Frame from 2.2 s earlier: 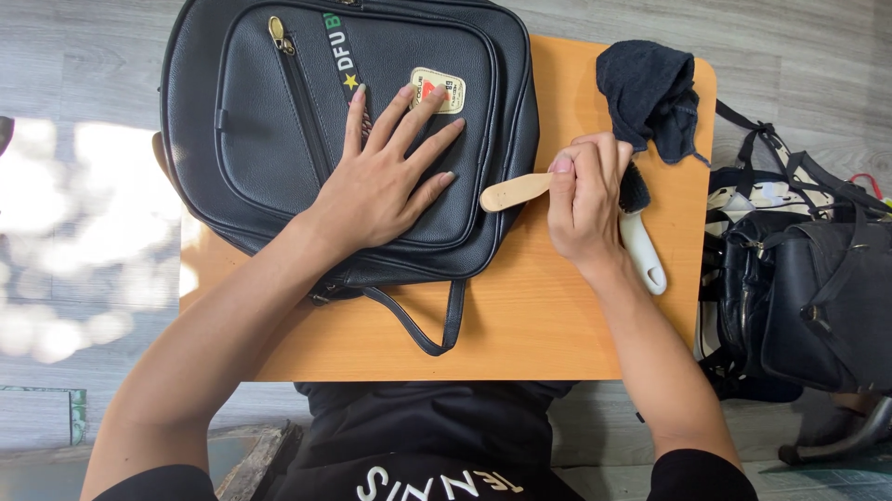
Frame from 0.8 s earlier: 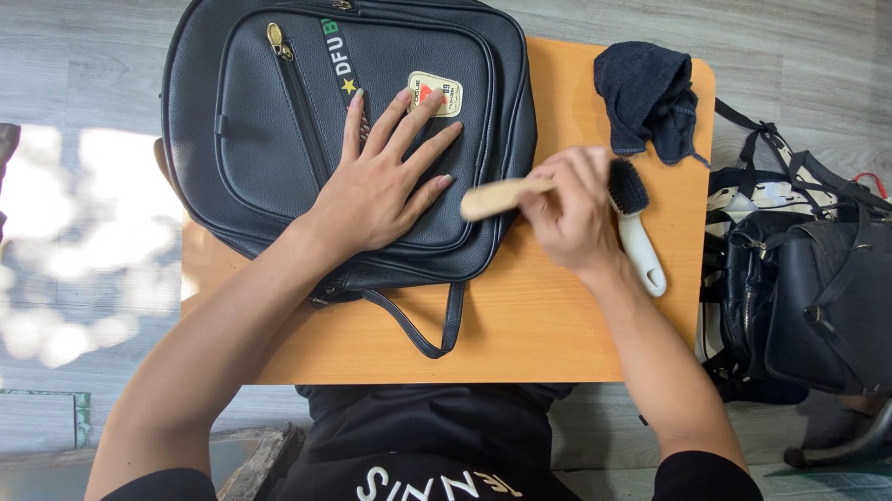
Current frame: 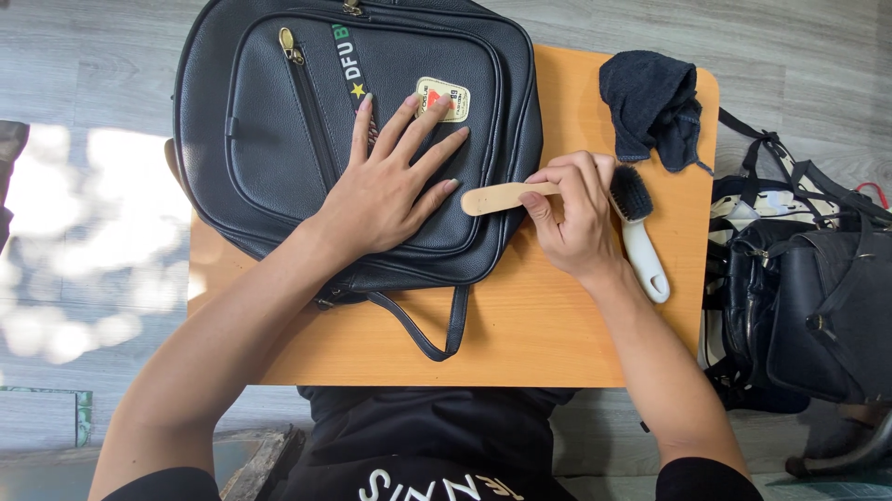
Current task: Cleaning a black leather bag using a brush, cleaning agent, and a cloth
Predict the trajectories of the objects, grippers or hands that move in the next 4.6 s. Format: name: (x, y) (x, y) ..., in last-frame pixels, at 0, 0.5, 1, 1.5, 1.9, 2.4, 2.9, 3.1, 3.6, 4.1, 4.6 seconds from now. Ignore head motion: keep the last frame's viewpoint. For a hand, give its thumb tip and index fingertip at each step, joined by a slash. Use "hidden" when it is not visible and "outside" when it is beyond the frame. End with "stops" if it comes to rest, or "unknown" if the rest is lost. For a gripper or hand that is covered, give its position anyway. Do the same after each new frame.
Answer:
wooden brush: (525, 193) (540, 175) (518, 200) (534, 175) (530, 167) (507, 205) (517, 188) stops
right hand: (526, 198)/(534, 187) (545, 176)/(554, 171) (516, 204)/(525, 193) (529, 183)/(545, 171) (532, 179)/(533, 151) (510, 213)/(499, 192) (523, 197)/(514, 176) stops

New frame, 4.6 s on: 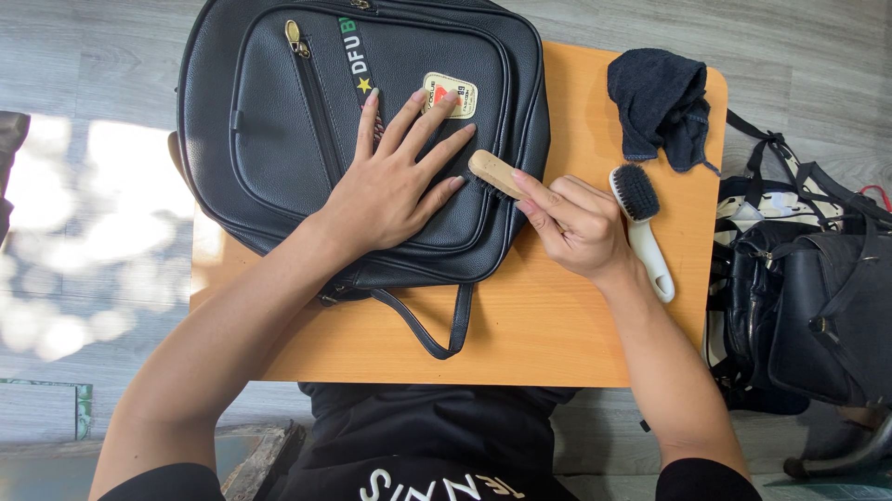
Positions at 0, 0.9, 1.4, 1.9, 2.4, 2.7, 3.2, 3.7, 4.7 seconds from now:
wooden brush: (521, 186) (522, 186) (522, 186) (519, 195) (505, 228) (508, 220) (504, 227) (525, 186) (506, 218)
left hand: (462, 182)/(472, 128) (463, 181)/(472, 128) (461, 183)/(473, 129) (461, 181)/(473, 128) (463, 182)/(472, 130) (464, 182)/(473, 129) (463, 182)/(473, 129) (464, 182)/(473, 129) (444, 174)/(470, 130)
right hand: (527, 197)/(518, 172) (529, 195)/(519, 171) (527, 197)/(517, 173) (520, 206)/(519, 173) (501, 233)/(495, 208) (506, 227)/(500, 206) (500, 235)/(491, 216) (526, 192)/(525, 167) (504, 225)/(499, 202)

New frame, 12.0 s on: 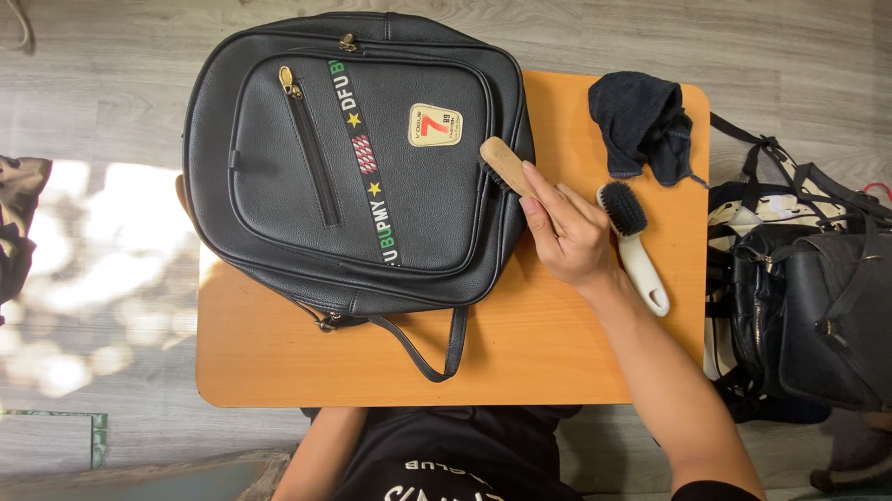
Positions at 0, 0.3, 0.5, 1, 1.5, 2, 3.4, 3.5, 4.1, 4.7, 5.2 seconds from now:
wooden brush: (524, 182) (525, 183) (522, 183) (523, 186) (526, 187) (523, 188) (505, 215) (505, 214) (504, 214) (501, 222) (481, 228)
right hand: (527, 194)/(519, 164) (527, 195)/(519, 165) (528, 200)/(530, 170) (529, 201)/(530, 168) (528, 199)/(520, 168) (527, 208)/(514, 185) (510, 225)/(498, 202) (510, 224)/(498, 202) (509, 224)/(496, 199) (507, 238)/(491, 212) (503, 248)/(508, 199)

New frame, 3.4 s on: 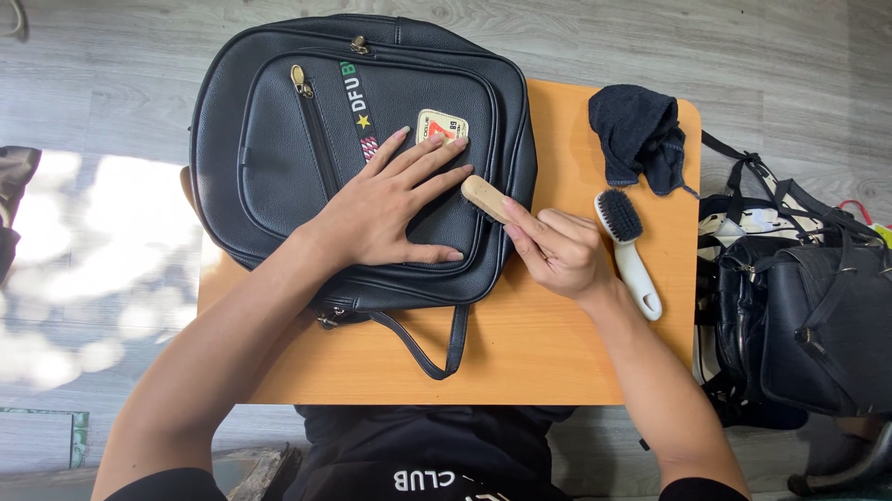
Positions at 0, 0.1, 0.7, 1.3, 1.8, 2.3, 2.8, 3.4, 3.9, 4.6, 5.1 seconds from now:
wooden brush: (511, 214) (512, 214) (511, 213) (508, 220) (489, 226) (447, 160) stops
white and grey brush with black bristles: (627, 253) (627, 253) (627, 253) (627, 253) (627, 253) (628, 253) (606, 212) (514, 228) (534, 202) (538, 211) (526, 277)
left hand: (463, 263)/(469, 173) (463, 263)/(468, 173) (462, 263)/(469, 173) (462, 264)/(470, 172) (460, 230)/(466, 202) (441, 183)/(423, 163) (436, 184)/(427, 157) stops
right hand: (516, 224)/(506, 202) (516, 223)/(506, 201) (515, 223)/(504, 198) (515, 236)/(500, 211) (509, 246)/(516, 199) (606, 251)/(661, 248) (590, 217)/(601, 215) (509, 225)/(492, 197) (525, 215)/(511, 182) (527, 229)/(514, 196) (520, 272)/(501, 249)

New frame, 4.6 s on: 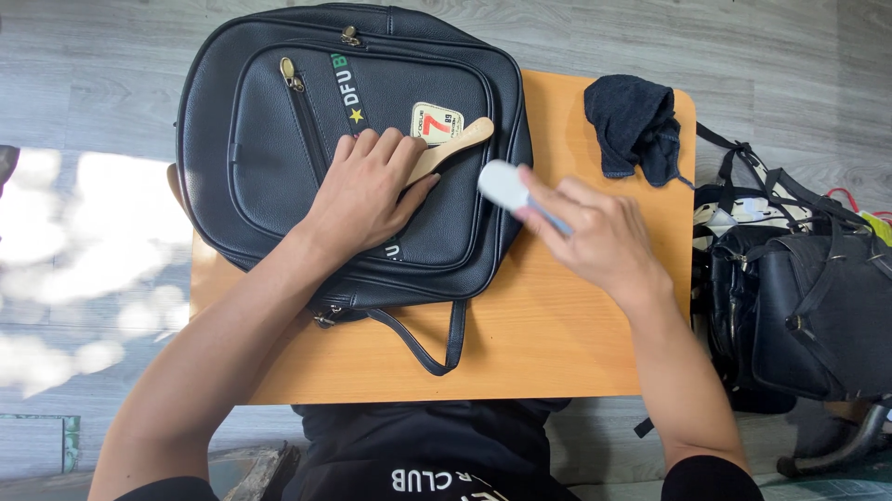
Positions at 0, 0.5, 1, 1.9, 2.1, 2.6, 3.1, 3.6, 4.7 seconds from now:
wooden brush: (439, 153) (440, 152) (421, 109) (421, 134) (425, 133) (425, 140) (432, 148) stops
white and grey brush with black bristles: (537, 206) (525, 273) (590, 203) (585, 209) stops
dark cloth: (633, 125) (633, 125) (633, 125) (634, 115) (676, 101) (504, 190) (470, 298) (478, 211) (434, 305)
left hand: (431, 179)/(420, 150) (431, 178)/(421, 151) (414, 149)/(400, 125) (422, 163)/(403, 147) (423, 163)/(404, 148) (420, 165)/(410, 147) (427, 169)/(417, 146) stops
right hand: (525, 224)/(511, 191) (519, 268)/(500, 245) (581, 207)/(589, 174) (649, 105)/(663, 73) (702, 89)/(730, 52) (514, 171)/(509, 129) (470, 284)/(463, 239) (485, 201)/(483, 152) (438, 306)/(413, 260)

